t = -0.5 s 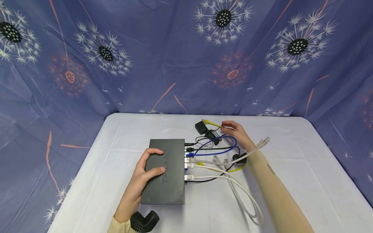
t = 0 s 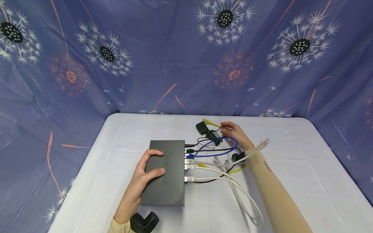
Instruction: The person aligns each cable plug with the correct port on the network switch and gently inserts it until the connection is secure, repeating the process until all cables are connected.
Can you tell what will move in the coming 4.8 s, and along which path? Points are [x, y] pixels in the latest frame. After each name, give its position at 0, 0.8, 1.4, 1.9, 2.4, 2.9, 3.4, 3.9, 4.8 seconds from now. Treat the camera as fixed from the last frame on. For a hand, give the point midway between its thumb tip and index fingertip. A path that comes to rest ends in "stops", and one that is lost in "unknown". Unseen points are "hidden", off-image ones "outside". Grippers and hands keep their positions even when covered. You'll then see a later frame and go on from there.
dark gray network switch: [165, 172] [165, 171] [167, 170] [169, 170] [171, 168] [172, 168] [173, 169] [173, 167] [177, 166]
yellow ethernet cable: [244, 166] [243, 168] [251, 163] [246, 147] [244, 127] [263, 100] [270, 97] [269, 108] [302, 157]
left hand: [167, 162] [167, 162] [169, 161] [170, 161] [173, 159] [174, 160] [175, 160] [175, 159] [178, 157]
right hand: [225, 127] [225, 126] [231, 120] [247, 114] [274, 100] [320, 81] [317, 80] [271, 113] [237, 152]

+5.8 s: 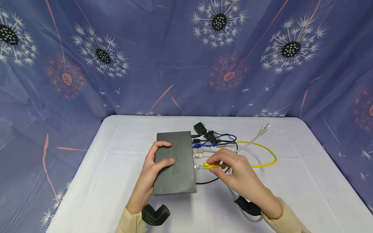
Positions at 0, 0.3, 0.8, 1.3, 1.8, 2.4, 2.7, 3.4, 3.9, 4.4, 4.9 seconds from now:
dark gray network switch: [175, 162] [176, 161] [177, 161] [177, 161] [178, 161] [178, 160] [179, 161] [180, 161] [182, 160] [181, 162] [180, 170]
left hand: [176, 153] [176, 152] [177, 152] [178, 152] [179, 152] [180, 151] [180, 151] [181, 151] [183, 151] [182, 153] [181, 162]
right hand: [212, 168] [209, 173] [207, 174] [207, 175] [207, 174] [208, 173] [208, 173] [208, 173] [209, 173] [216, 162] [225, 151]

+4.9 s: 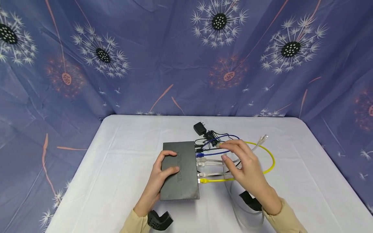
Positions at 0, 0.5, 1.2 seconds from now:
dark gray network switch: [180, 170] [181, 183] hidden
yellow ethernet cable: [274, 163] [272, 168] [267, 171]
left hand: [181, 162] [183, 175] unknown

